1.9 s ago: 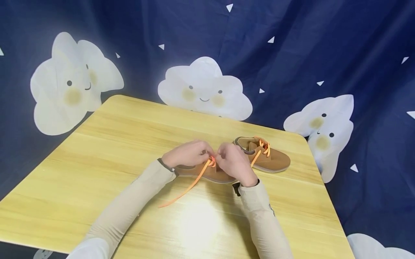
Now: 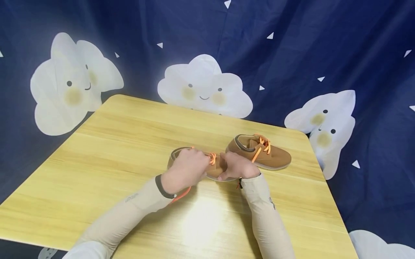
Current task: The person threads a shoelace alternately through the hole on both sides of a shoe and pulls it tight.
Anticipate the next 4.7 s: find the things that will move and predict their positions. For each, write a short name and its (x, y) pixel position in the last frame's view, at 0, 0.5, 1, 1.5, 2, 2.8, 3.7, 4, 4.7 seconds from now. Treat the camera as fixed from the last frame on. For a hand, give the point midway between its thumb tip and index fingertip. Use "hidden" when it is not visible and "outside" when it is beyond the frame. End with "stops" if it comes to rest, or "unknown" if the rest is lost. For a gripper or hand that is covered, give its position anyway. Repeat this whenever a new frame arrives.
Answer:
orange shoelace: (212, 159) (209, 159) (208, 161) (208, 166) (203, 159) (203, 158) (207, 159) (216, 159) (212, 162)
left hand: (200, 172) (198, 167) (207, 167) (205, 169) (207, 162) (197, 164) (196, 168) (200, 170) (201, 167)
right hand: (218, 172) (218, 168) (201, 169) (204, 175) (207, 164) (208, 159) (206, 161) (208, 165) (212, 161)

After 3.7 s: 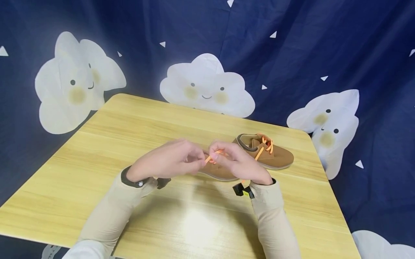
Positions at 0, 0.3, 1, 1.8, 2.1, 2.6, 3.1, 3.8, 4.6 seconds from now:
left hand: (199, 168) (203, 169) (204, 167) (199, 160) (199, 160) (198, 160) (199, 160) (199, 164) (194, 176)
right hand: (209, 161) (211, 165) (214, 161) (217, 143) (215, 148) (210, 153) (208, 158) (214, 158) (215, 169)

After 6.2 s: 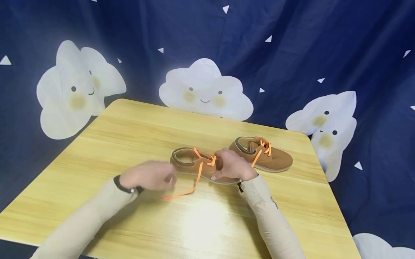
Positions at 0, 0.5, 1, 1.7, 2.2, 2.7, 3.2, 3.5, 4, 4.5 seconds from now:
orange shoelace: (204, 162) (204, 162) (203, 158) (201, 156) (206, 151) (209, 152) (211, 159) (208, 162) stops
right hand: (212, 168) (212, 167) (211, 167) (209, 159) (204, 133) (216, 125) (210, 148) (208, 157) stops

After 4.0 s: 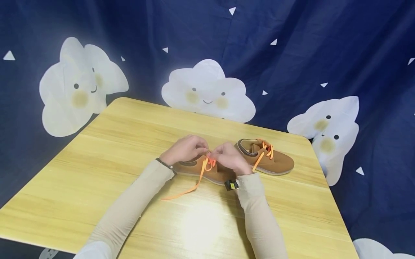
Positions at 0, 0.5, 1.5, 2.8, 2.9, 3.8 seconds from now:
left hand: (207, 152) (207, 153) (203, 137) (208, 153) (207, 155) (196, 143)
right hand: (208, 159) (209, 159) (213, 168) (214, 168) (214, 169) (218, 167)

